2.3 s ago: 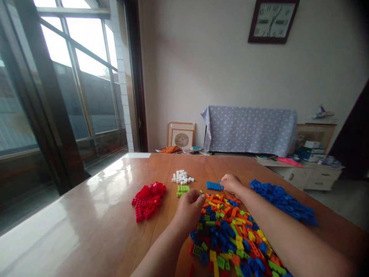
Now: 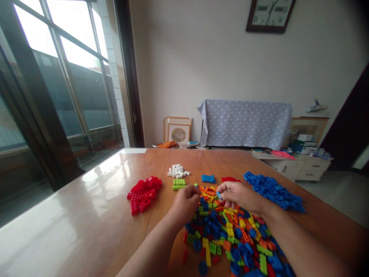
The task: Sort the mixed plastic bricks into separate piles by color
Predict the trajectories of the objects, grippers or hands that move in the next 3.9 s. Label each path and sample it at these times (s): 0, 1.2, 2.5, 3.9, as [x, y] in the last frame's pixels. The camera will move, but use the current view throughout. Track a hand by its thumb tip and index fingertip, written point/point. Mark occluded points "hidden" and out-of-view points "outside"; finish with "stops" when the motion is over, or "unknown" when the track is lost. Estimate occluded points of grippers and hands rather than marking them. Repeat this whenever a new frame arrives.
left hand: [198, 199]/[201, 198] [197, 191]/[196, 195] [203, 199]/[202, 201] [199, 199]/[200, 200]

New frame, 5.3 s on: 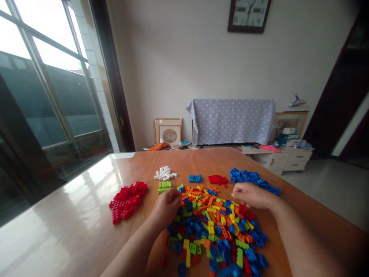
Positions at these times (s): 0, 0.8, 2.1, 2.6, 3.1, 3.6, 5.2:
red brick: hidden hidden [148, 184] [136, 188] hidden hidden hidden
left hand: [181, 198]/[181, 201] [181, 199]/[181, 202] [147, 183]/[152, 187] [138, 188]/[140, 188] [132, 191]/[140, 185] [144, 183]/[152, 184] unknown
right hand: [233, 196]/[237, 199] [228, 199]/[226, 197] [219, 184]/[217, 182] unknown

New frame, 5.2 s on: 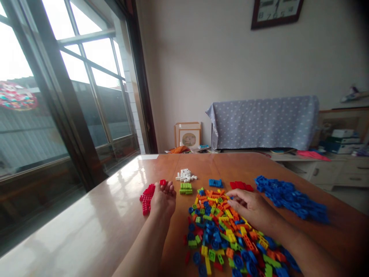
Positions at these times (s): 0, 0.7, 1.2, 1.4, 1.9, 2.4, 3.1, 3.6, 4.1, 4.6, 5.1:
small red brick: hidden hidden hidden [249, 217] [249, 214] [255, 211] [257, 205] [248, 187] stops
right hand: [231, 202]/[227, 198] [240, 193]/[238, 193] [246, 189]/[243, 190] [248, 190]/[248, 195] [253, 218]/[256, 220] [259, 212]/[261, 216] [263, 209]/[263, 209] [248, 188]/[250, 188] [251, 188]/[251, 187] [254, 190]/[250, 186] [277, 179]/[276, 175]

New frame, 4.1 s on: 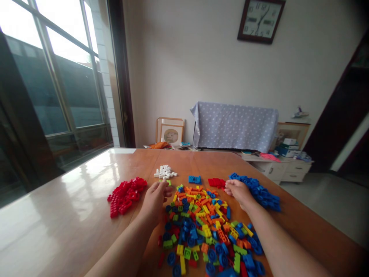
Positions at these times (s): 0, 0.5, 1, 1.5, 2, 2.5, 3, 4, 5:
small blue brick: hidden hidden hidden hidden hidden hidden hidden [230, 206] [210, 187]
left hand: [169, 180]/[169, 186] [169, 181]/[169, 187] [170, 180]/[170, 186] [173, 182]/[172, 188] [182, 186]/[178, 191] [182, 187]/[177, 192] [182, 187]/[178, 192] [181, 188]/[178, 194] [178, 188]/[176, 195]
right hand: [226, 184]/[226, 184] [228, 187]/[225, 183] [248, 177]/[247, 173] [226, 196]/[224, 196] [221, 199]/[221, 201] [253, 179]/[254, 180] [230, 189]/[228, 187] [232, 213]/[229, 205] [209, 182]/[208, 180]

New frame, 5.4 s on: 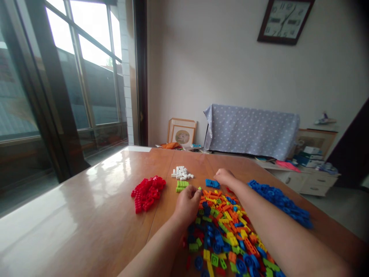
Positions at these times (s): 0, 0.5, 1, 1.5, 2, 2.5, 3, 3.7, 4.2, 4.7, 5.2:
left hand: [200, 191]/[198, 197] [201, 191]/[199, 197] [201, 191]/[199, 197] [202, 192]/[199, 197] [202, 192]/[199, 197] [201, 192]/[199, 198] [201, 192]/[200, 198] [203, 192]/[201, 198] [206, 191]/[202, 197] [201, 195]/[201, 195] [200, 203]/[204, 200]
right hand: [216, 180]/[218, 182] [213, 180]/[216, 180] [214, 181]/[217, 180] [217, 182]/[220, 186] [218, 183]/[218, 184] [213, 181]/[212, 179] [211, 180]/[209, 179] [234, 185]/[231, 184] [251, 207]/[246, 205] [240, 212]/[235, 208] [245, 213]/[241, 211]

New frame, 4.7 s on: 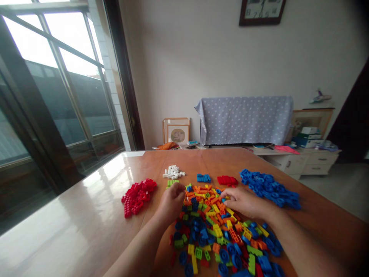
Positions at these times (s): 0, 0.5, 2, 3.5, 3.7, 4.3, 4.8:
left hand: [186, 193]/[187, 193] [186, 200]/[190, 198] [203, 223]/[206, 221] [167, 190]/[169, 187] [168, 192]/[170, 190] [170, 191]/[174, 188] [182, 193]/[185, 192]
right hand: [227, 204]/[222, 201] [231, 204]/[227, 203] [219, 214]/[219, 215] [221, 209]/[219, 208] [220, 210]/[219, 208] [221, 210]/[220, 209] [222, 225]/[222, 226]

